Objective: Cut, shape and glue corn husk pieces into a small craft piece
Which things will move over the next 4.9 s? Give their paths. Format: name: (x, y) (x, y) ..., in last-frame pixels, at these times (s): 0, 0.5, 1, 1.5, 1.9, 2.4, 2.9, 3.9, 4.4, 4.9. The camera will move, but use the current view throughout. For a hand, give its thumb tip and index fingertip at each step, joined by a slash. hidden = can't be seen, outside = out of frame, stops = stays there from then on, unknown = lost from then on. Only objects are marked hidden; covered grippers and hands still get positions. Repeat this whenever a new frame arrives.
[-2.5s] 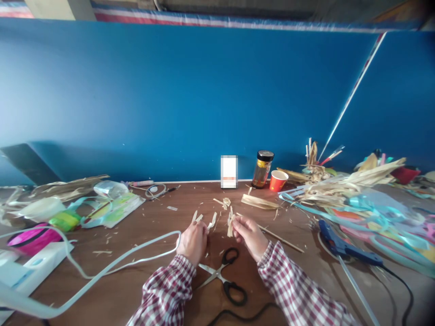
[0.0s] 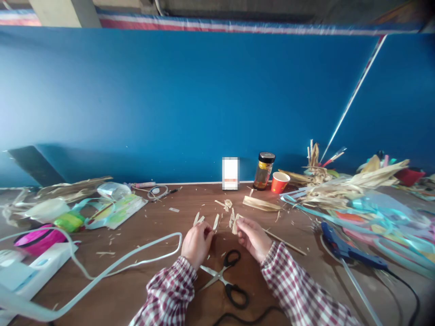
wide folded corn husk piece: (235, 226) (231, 231) (228, 230) (227, 231) (226, 232) (227, 233) (227, 232) (226, 233) (227, 233) (232, 232)
left hand: (211, 232)/(212, 234) (232, 236)/(231, 236) (229, 233)/(227, 234) (226, 233)/(227, 233) (225, 233)/(226, 236) (227, 234)/(227, 237) (228, 234)/(225, 235) (227, 232)/(228, 235) (229, 234)/(230, 237) (232, 238)/(235, 240)
right hand: (236, 220)/(238, 227) (232, 226)/(231, 228) (232, 227)/(229, 230) (229, 228)/(228, 235) (227, 230)/(228, 236) (230, 229)/(229, 234) (229, 230)/(229, 237) (228, 230)/(226, 236) (228, 229)/(227, 233) (233, 222)/(234, 230)

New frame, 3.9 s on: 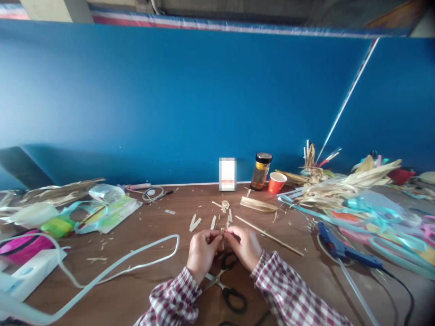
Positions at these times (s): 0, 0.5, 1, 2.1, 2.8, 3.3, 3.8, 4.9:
left hand: (224, 234)/(225, 237) (226, 236)/(227, 239) (229, 240)/(232, 242) (229, 236)/(227, 228) (229, 234)/(226, 234) (228, 234)/(227, 233) (228, 233)/(227, 231) (222, 230)/(221, 230)
right hand: (226, 232)/(223, 238) (225, 231)/(224, 235) (231, 224)/(231, 231) (229, 227)/(227, 232) (228, 229)/(226, 233) (229, 229)/(226, 234) (230, 228)/(228, 232) (235, 221)/(230, 222)

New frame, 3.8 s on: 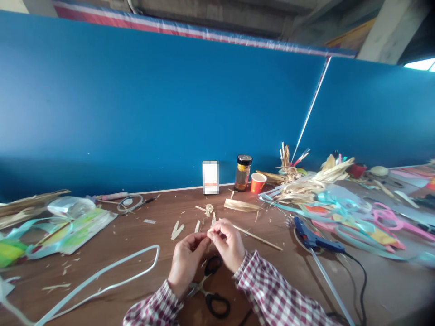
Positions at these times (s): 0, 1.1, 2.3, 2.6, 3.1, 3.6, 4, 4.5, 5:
black-handled scissors: (201, 286) (201, 286) (203, 280) (201, 261) (210, 234) (209, 234) (206, 238) stops
wide folded corn husk piece: (208, 234) (203, 236) (180, 224) (174, 222) (183, 227) (192, 229) (196, 232) stops
left hand: (210, 238)/(210, 236) (204, 235)/(204, 236) (182, 224)/(181, 224) (176, 222)/(175, 222) (185, 225)/(185, 231) (194, 229)/(195, 235) (197, 230)/(199, 236) stops
right hand: (212, 232)/(210, 237) (217, 225)/(213, 226) (215, 285)/(204, 272) (217, 267)/(208, 260) (211, 242)/(207, 237) (205, 248)/(207, 234) (202, 251)/(200, 241) stops

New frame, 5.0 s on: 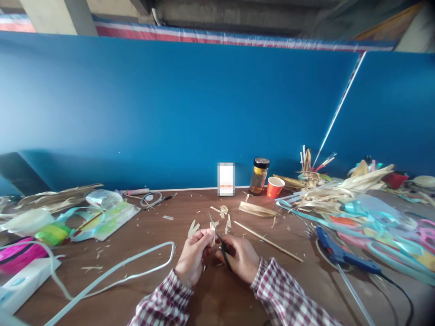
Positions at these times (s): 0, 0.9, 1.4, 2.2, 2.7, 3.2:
black-handled scissors: (220, 239) (219, 238) (219, 238) (232, 227) (232, 229) (219, 235)
wide folded corn husk piece: (213, 235) (210, 235) (209, 235) (221, 251) (224, 253) (214, 237)
left hand: (215, 230)/(215, 237) (214, 230)/(214, 237) (213, 231)/(211, 236) (227, 244)/(227, 251) (231, 247)/(232, 250) (216, 231)/(214, 236)
right hand: (217, 254)/(215, 244) (220, 251)/(217, 250) (217, 251)/(217, 250) (223, 243)/(225, 230) (225, 244)/(225, 233) (219, 255)/(219, 240)

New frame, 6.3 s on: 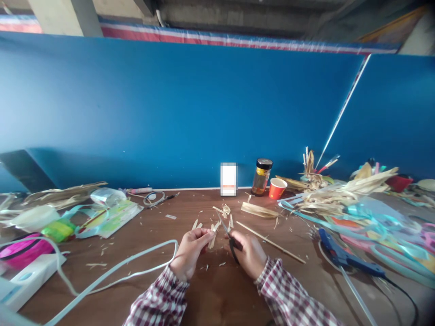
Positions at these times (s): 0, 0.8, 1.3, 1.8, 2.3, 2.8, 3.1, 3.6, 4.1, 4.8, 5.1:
black-handled scissors: (228, 234) (221, 242) (230, 234) (240, 226) (239, 226) (223, 242) (219, 241) stops
wide folded corn husk piece: (212, 237) (220, 249) (224, 233) (222, 233) (221, 233) (204, 225) stops
left hand: (217, 232)/(214, 240) (224, 257)/(225, 260) (231, 238)/(229, 240) (227, 236)/(226, 240) (226, 235)/(225, 239) (209, 224)/(206, 231) (209, 224)/(206, 229) (212, 226)/(210, 232) stops
right hand: (224, 245)/(224, 242) (229, 254)/(222, 246) unknown

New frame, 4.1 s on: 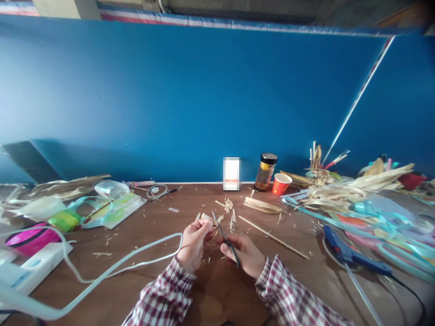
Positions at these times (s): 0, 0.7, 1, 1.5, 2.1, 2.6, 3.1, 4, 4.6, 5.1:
black-handled scissors: (222, 234) (222, 233) (222, 233) (223, 235) (223, 235) (230, 230) (237, 222) stops
wide folded corn husk piece: (207, 219) (207, 219) (206, 219) (206, 219) (207, 219) (208, 220) (224, 232) stops
left hand: (215, 220)/(212, 225) (215, 220)/(211, 225) (214, 221)/(211, 226) (214, 222)/(210, 226) (214, 222)/(209, 227) (213, 220)/(210, 225) (229, 236)/(224, 240) (227, 228)/(225, 232) stops
right hand: (221, 246)/(216, 248) (218, 249)/(216, 248) (218, 251)/(216, 247) (220, 250)/(219, 250) (221, 254)/(219, 250) (224, 246)/(222, 237) (227, 244)/(229, 230) (227, 238)/(233, 223) stops

